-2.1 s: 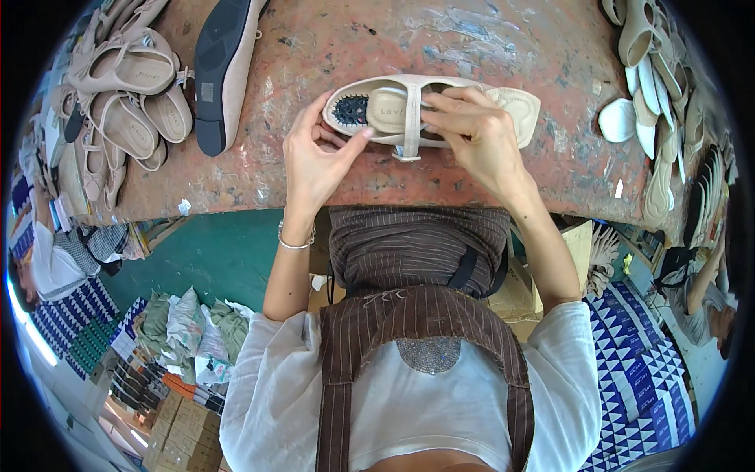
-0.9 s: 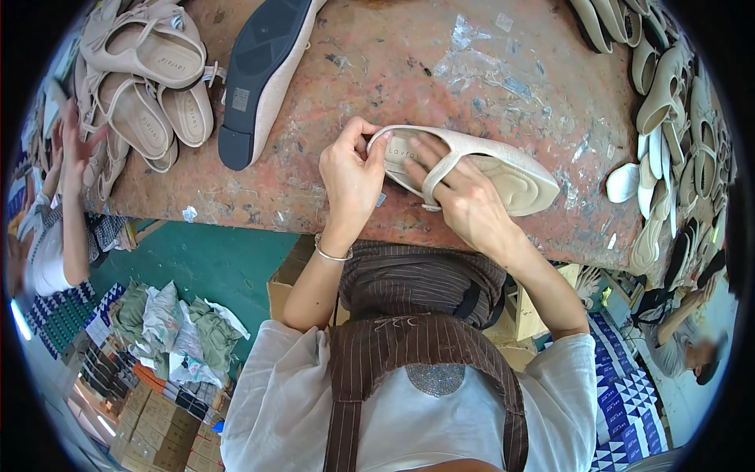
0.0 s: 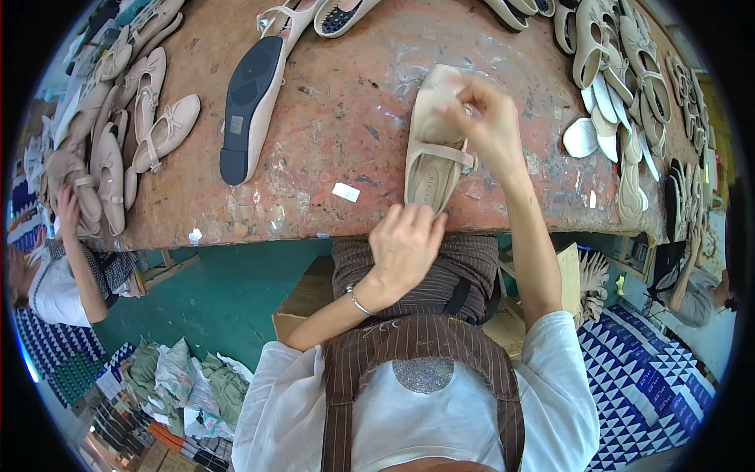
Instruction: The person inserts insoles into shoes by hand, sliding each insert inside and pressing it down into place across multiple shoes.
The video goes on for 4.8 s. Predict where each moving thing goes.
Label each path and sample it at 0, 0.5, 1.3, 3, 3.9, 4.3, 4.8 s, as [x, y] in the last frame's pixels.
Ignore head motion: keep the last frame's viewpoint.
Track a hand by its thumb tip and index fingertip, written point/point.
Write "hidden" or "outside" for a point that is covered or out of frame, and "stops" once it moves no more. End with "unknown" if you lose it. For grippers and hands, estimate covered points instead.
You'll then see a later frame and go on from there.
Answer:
beige ballet flat: [436, 147] [437, 137] [443, 139] [353, 110] hidden hidden hidden
beige and white insole: [438, 144] [433, 144] [444, 141] [341, 119] hidden hidden hidden
beige ballet flat: hidden hidden hidden outside outside outside [422, 173]
beige and white insole: [579, 137] [579, 137] [579, 137] [568, 141] [514, 164] [536, 181] [510, 195]
left hand: [435, 220]/[426, 213] [433, 226]/[437, 193] [447, 223]/[447, 192] [303, 129]/[294, 115] outside outside [366, 186]/[342, 154]
right hand: [449, 119]/[451, 87] [437, 160]/[430, 124] [440, 155]/[439, 119] [580, 144]/[586, 131] [544, 147]/[514, 127] [565, 168]/[530, 149] [492, 211]/[484, 191]

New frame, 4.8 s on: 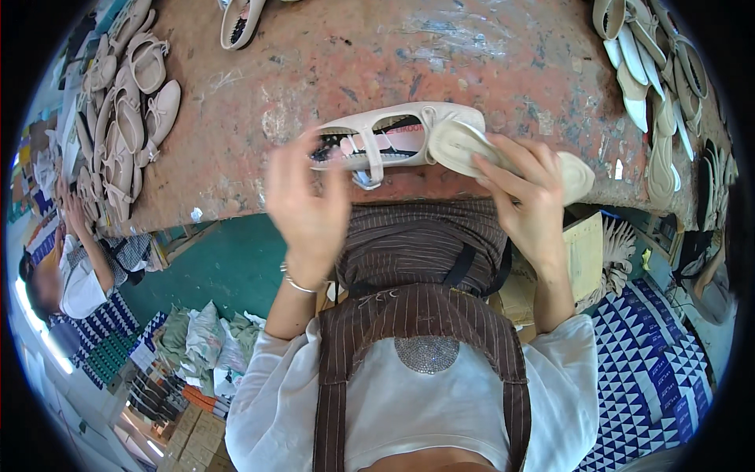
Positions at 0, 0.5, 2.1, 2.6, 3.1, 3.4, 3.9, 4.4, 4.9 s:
beige ballet flat: [395, 139] [376, 142] [405, 100] [408, 89] [401, 84] [367, 100] [143, 128] stops
beige and white insole: [510, 163] [394, 135] [385, 139] [383, 129] [380, 121] [379, 117] hidden hidden hidden
beige ballet flat: outside outside outside outside outside outside outside [512, 17] [373, 44]
beige and white insole: hidden hidden hidden hidden hidden hidden [601, 69] [598, 102] [576, 130]
beige and white insole: hidden hidden hidden hidden hidden hidden hidden [579, 149] [536, 98]
left hand: [339, 156]/[309, 125] [344, 166]/[310, 134] [435, 198]/[430, 162] [428, 188]/[428, 154] [426, 188]/[423, 157] [374, 191]/[372, 180] outside [460, 17]/outside [525, 46]/[532, 53]
right hand: [491, 179]/[480, 156] [387, 150]/[372, 140] [412, 132]/[401, 115] [410, 99]/[405, 74] [396, 91]/[397, 70] [421, 110]/[402, 98] [614, 80]/[618, 77] [612, 99]/[611, 102] [622, 123]/[621, 105]

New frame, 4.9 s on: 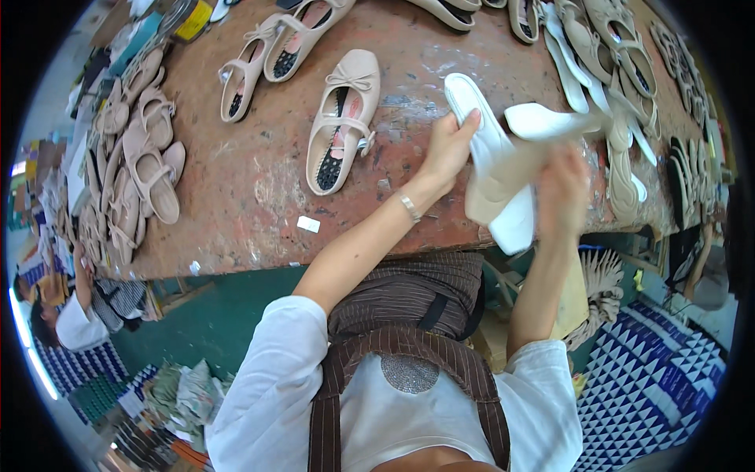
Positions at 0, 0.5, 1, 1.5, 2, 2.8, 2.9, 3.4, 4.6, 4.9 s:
beige ballet flat: [343, 122] [344, 114] [324, 202] [319, 202] [325, 201] [350, 172] [349, 174] [356, 149] [139, 180] [153, 178]
beige and white insole: [519, 171] [536, 196] [419, 194] [374, 195] [374, 198] [355, 169] [362, 167] [363, 150] [188, 181] [159, 190]
left hand: [469, 106]/[478, 111] [360, 161]/[341, 140] [282, 231]/[264, 217] [304, 224]/[272, 199] [290, 204]/[283, 200] [328, 228]/[322, 229] [349, 235]/[336, 233] [380, 234]/[370, 202] [175, 210]/[161, 201] [399, 4]/outside
right hand: [560, 153]/[558, 136] [589, 181]/[561, 148] [401, 211]/[385, 169] [347, 210]/[333, 207] [331, 216]/[319, 210] [350, 138]/[366, 92] [347, 156]/[350, 126] [346, 174]/[331, 145] [479, 142]/[498, 123] [484, 155]/[501, 137]

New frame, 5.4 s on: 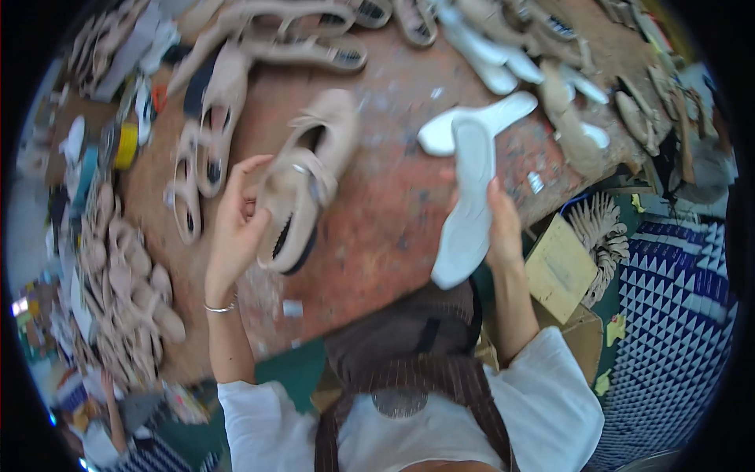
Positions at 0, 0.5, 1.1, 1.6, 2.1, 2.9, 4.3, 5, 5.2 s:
beige and white insole: [467, 201] [357, 261] [312, 282] [317, 283] [292, 270] [314, 258] hidden hidden hidden
beige and white insole: [478, 123] [478, 123] [478, 123] [478, 123] [478, 123] [478, 123] [477, 125] [473, 226] [441, 241]
beige ballet flat: [304, 177] [321, 275] [313, 275] [324, 274] [318, 246] [329, 229] [144, 314] [157, 302] [157, 302]
beige ballet flat: [307, 53] [307, 53] [307, 53] [307, 53] [307, 53] [307, 53] [307, 53] [329, 212] [333, 280]
left hand: [263, 209]/[265, 158] [294, 296]/[260, 291] [294, 292]/[270, 287] [278, 281]/[275, 284] [296, 290]/[293, 296] [374, 294]/[358, 269] [166, 311]/[145, 312] [289, 228]/[296, 192] [286, 279]/[270, 256]
right hand: [486, 179]/[448, 175] [358, 276]/[337, 273] [315, 292]/[302, 292] [318, 307]/[294, 303] [322, 228]/[313, 216] [337, 242]/[315, 226] [496, 122]/[522, 132] [492, 185]/[479, 177] [454, 209]/[441, 206]

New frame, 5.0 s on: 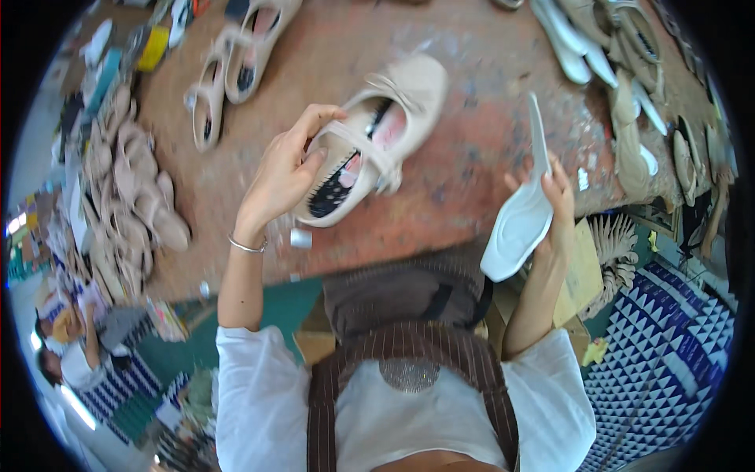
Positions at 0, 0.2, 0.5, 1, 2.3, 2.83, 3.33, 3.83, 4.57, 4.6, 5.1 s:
beige and white insole: [525, 201] [504, 195] [427, 205] [365, 211] [372, 200] [364, 207] [361, 168] hidden hidden hidden hidden
beige ballet flat: [372, 142] [362, 211] [356, 209] [352, 209] [361, 199] [354, 166] [359, 158] [360, 155] [345, 159] [340, 157] [186, 207]
left hand: [319, 150]/[337, 113] [302, 206]/[290, 177] [320, 233]/[283, 213] [316, 224]/[297, 210] [300, 213]/[300, 217] [409, 228]/[395, 190] [404, 238]/[393, 204] [399, 239]/[397, 208] [383, 234]/[373, 209] [376, 236]/[367, 212] [226, 98]/[196, 81]
right hand: [549, 166]/[535, 154] [507, 177]/[490, 169] [414, 222]/[393, 202] [346, 230]/[332, 226] [373, 225]/[360, 213] [372, 226]/[357, 214] [372, 190]/[349, 156] [354, 174]/[343, 135] [343, 155]/[345, 150] [347, 155]/[344, 148] [547, 34]/[549, 20]

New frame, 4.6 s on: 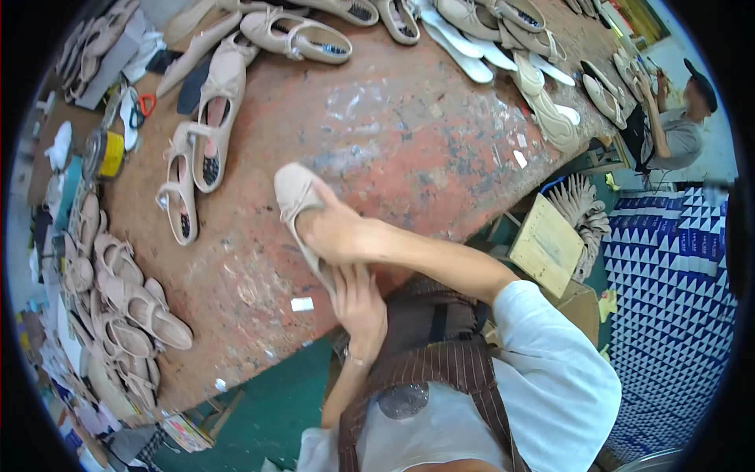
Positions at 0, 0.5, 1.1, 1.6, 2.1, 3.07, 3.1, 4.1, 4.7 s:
beige ballet flat: [309, 224] [182, 306] stops
beige ballet flat: [296, 37] [296, 37] [274, 54] [280, 188] [280, 188] [323, 272] stops
beige ballet flat: [336, 7] [336, 7] [311, 27] [274, 89] [274, 89] hidden hidden hidden hidden
beige and white insole: hidden hidden [455, 118] [448, 135] [505, 129] [370, 228] [366, 239] [334, 269] [334, 265]
beige and white insole: hidden hidden [400, 126] [409, 114] [465, 105] [384, 149] stops
left hand: [366, 281]/[351, 262] [201, 188]/[171, 175] [306, 47]/[299, 41] [365, 190]/[314, 140] [460, 130]/[459, 118] [313, 312]/[291, 301] [309, 313]/[282, 303] [293, 298]/[276, 296] [273, 295]/[276, 297]
right hand: [318, 216]/[313, 212] [446, 52]/[445, 38] [476, 125]/[480, 117] [464, 130]/[470, 90] [534, 149]/[518, 113] [409, 235]/[386, 218] [404, 244]/[381, 224] [329, 289]/[320, 289] [345, 287]/[337, 283]

